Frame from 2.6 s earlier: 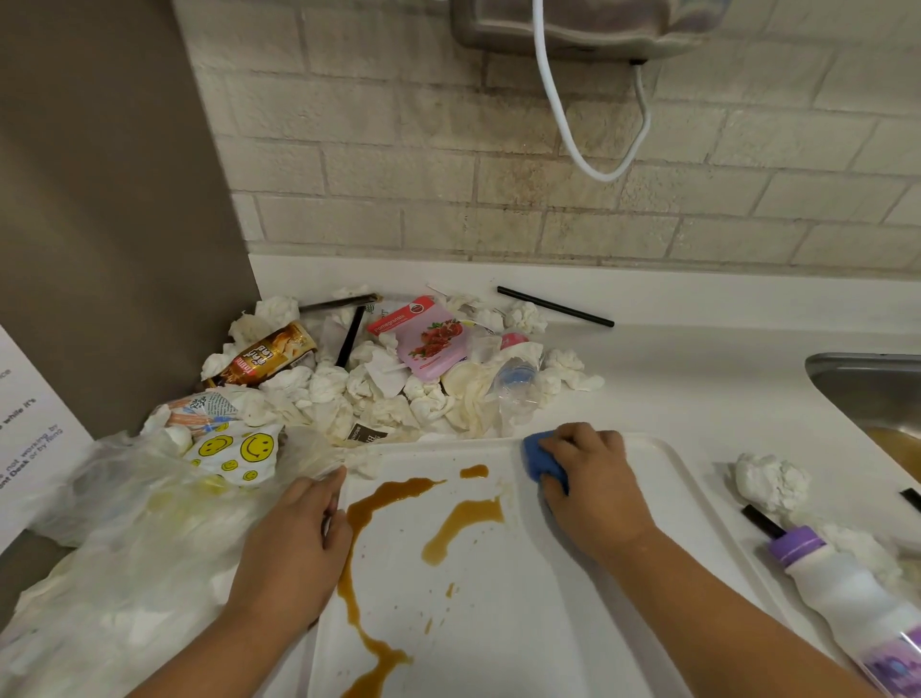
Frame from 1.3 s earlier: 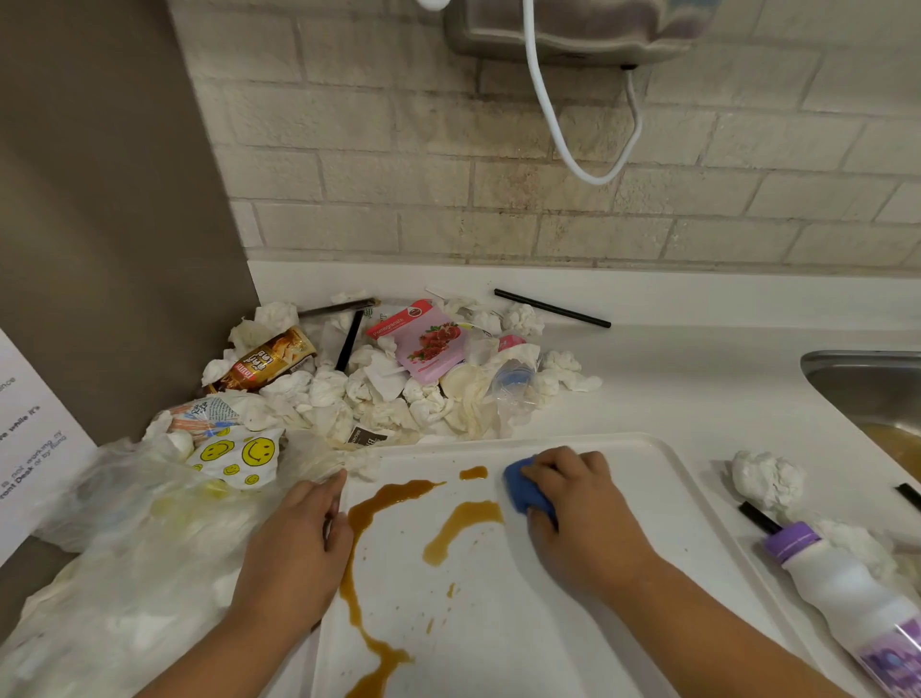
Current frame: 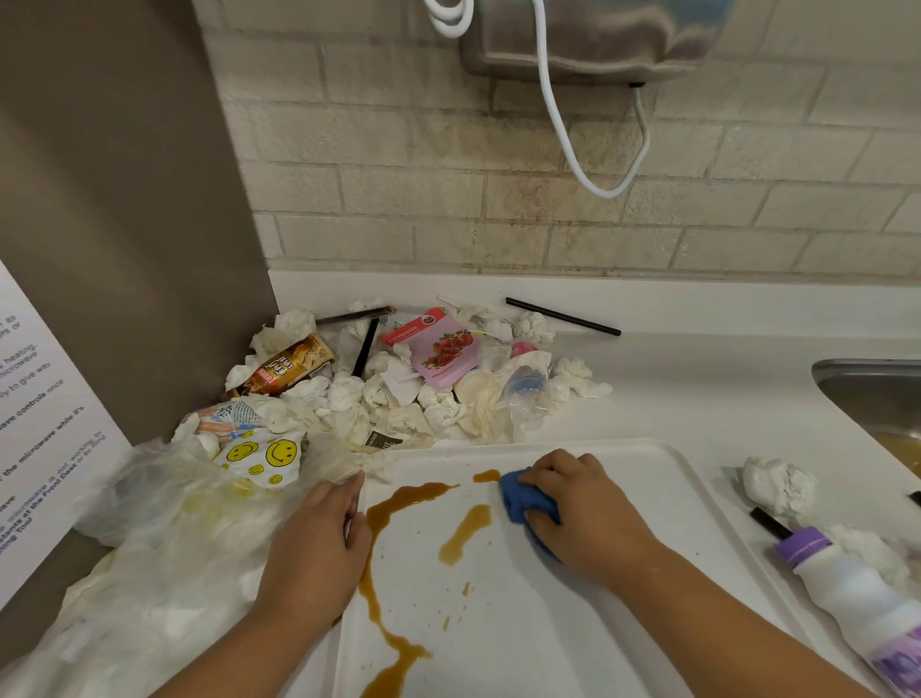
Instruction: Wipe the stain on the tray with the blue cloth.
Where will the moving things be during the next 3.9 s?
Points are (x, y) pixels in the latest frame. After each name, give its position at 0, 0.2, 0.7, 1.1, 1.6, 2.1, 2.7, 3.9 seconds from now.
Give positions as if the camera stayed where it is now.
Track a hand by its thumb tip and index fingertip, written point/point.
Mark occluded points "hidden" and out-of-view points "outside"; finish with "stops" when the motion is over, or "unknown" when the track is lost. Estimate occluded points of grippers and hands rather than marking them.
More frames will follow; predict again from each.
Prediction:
blue cloth: (525, 498) (496, 525) (502, 515) (484, 533) (483, 564) (468, 548) (476, 588) (521, 484)
right hand: (528, 505)/(509, 483) (505, 536)/(484, 515) (508, 515)/(484, 507) (493, 539)/(468, 536) (488, 559)/(456, 549) (477, 546)/(446, 536) (483, 591)/(445, 571) (517, 488)/(514, 474)

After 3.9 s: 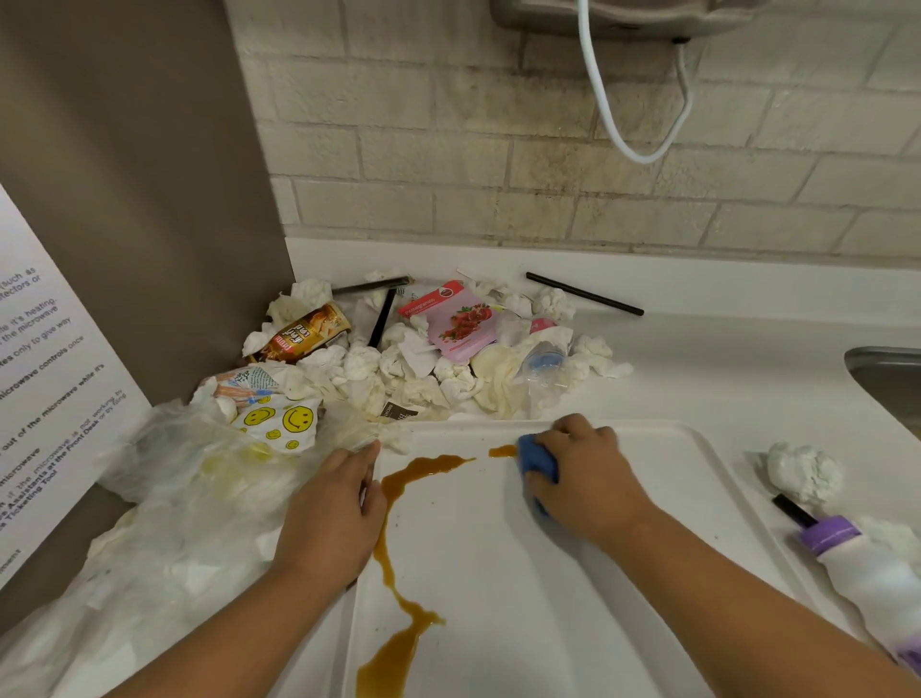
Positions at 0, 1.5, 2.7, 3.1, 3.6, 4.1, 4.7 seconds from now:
blue cloth: (537, 461) (471, 459) (454, 481) (442, 479) (423, 472) (408, 475) (395, 498)
right hand: (534, 464)/(530, 451) (483, 470)/(460, 449) (470, 467)/(432, 455) (458, 465)/(425, 453) (436, 473)/(420, 470) (419, 475)/(409, 481) (395, 499)/(395, 508)

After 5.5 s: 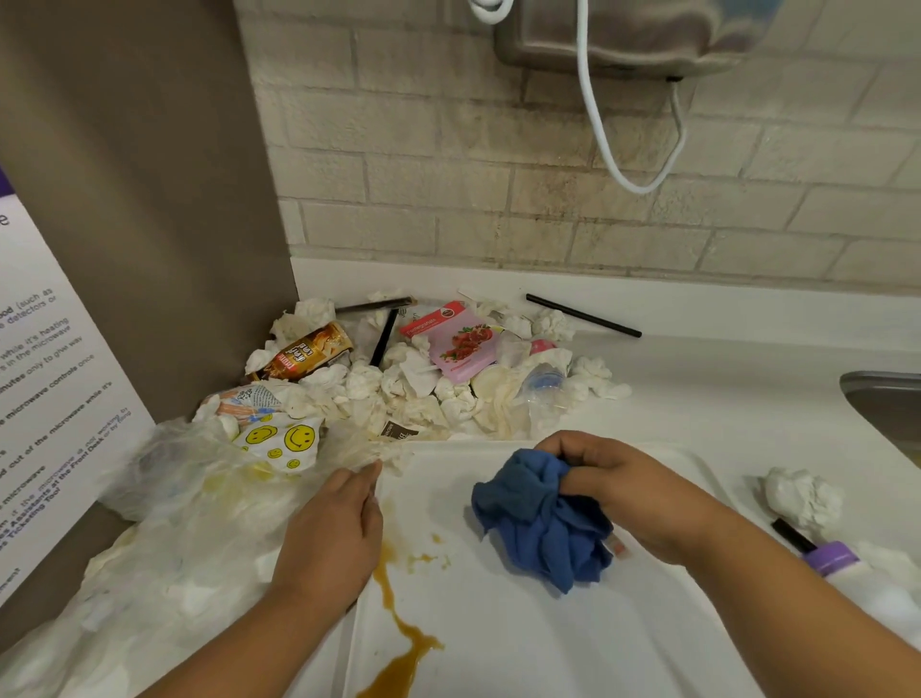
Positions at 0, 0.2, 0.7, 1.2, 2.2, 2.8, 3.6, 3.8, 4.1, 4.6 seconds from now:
blue cloth: (544, 518) (552, 505) (560, 525) (504, 509) (643, 516) (691, 546) (512, 537) (530, 499) (489, 523) (609, 479)
right hand: (552, 490)/(527, 480) (581, 476)/(555, 460) (542, 526)/(526, 485) (498, 531)/(465, 517) (673, 524)/(619, 481) (715, 560)/(673, 512) (511, 578)/(476, 535) (564, 508)/(518, 473) (505, 538)/(457, 505) (605, 485)/(587, 449)

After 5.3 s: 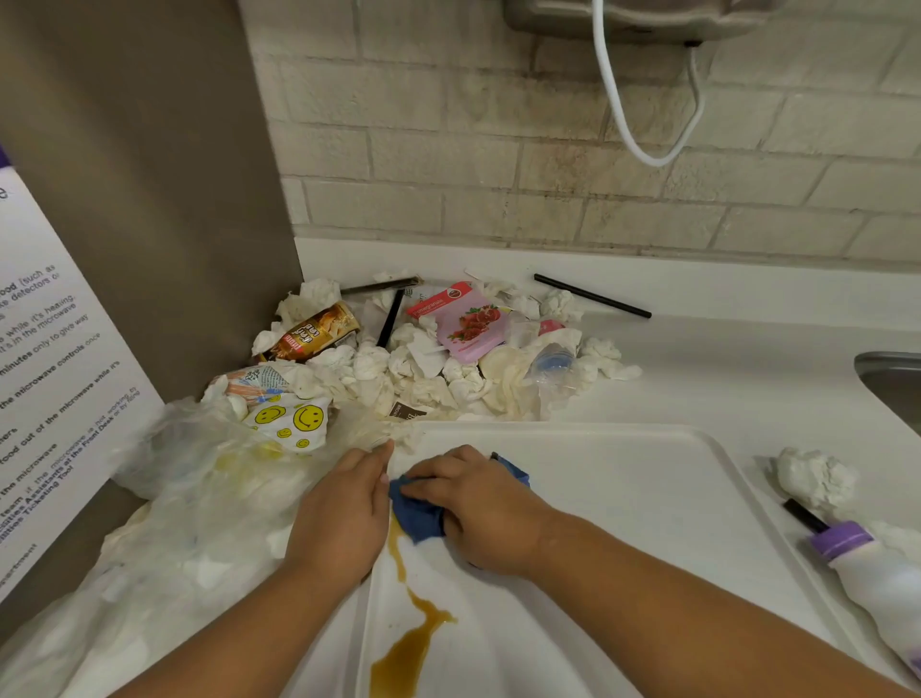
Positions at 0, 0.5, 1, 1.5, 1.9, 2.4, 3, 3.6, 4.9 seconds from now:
blue cloth: (427, 508) (431, 495) (433, 566) (439, 569) (457, 609) (479, 626) (453, 645) (435, 669) (413, 666)
right hand: (446, 510)/(403, 484) (459, 487)/(411, 471) (452, 533)/(402, 541) (454, 543)/(406, 548) (467, 580)/(421, 596) (484, 599)/(436, 598) (467, 610)/(416, 613) (428, 646)/(392, 646) (419, 675)/(391, 681)

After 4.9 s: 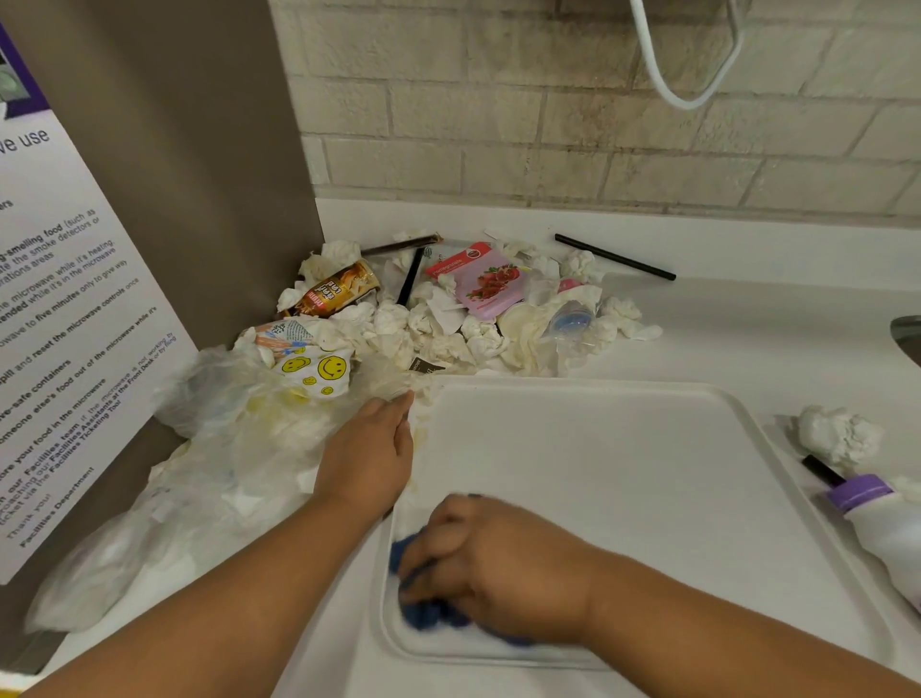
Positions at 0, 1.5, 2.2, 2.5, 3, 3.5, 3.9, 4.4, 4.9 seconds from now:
blue cloth: (432, 590) (458, 521) (442, 443) (440, 444) (438, 484) (444, 562) (451, 588) (447, 585) (536, 570)
right hand: (437, 598)/(411, 603) (462, 558)/(428, 513) (441, 452)/(411, 424) (440, 458)/(408, 426) (439, 506)/(400, 472) (451, 584)/(402, 563) (461, 601)/(411, 596) (453, 606)/(403, 597) (532, 595)/(487, 587)

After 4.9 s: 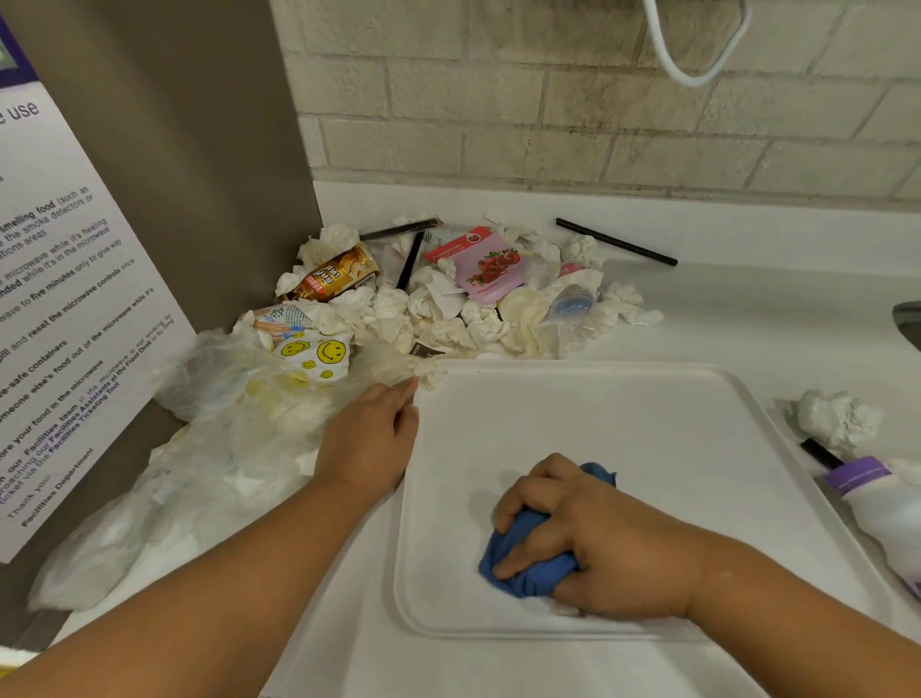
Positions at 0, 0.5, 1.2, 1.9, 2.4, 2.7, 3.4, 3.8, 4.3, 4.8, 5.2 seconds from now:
blue cloth: (535, 550) (528, 495) (520, 451) (479, 550) (535, 515) (528, 400) (479, 434) (478, 438) (505, 479) (481, 487) (503, 554)
left hand: (410, 401)/(413, 369) (413, 406)/(414, 371) (412, 406)/(415, 371) (412, 404)/(413, 371) (413, 406)/(414, 371) (412, 406)/(415, 371) (412, 408)/(391, 333) (409, 403)/(407, 348) stops
right hand: (531, 574)/(487, 566) (525, 534)/(485, 488) (506, 452)/(478, 420) (487, 571)/(433, 553) (538, 540)/(490, 505) (515, 411)/(507, 382) (479, 443)/(442, 428) (477, 462)/(444, 433) (510, 506)/(469, 474) (487, 514)/(442, 482) (504, 566)/(452, 562)

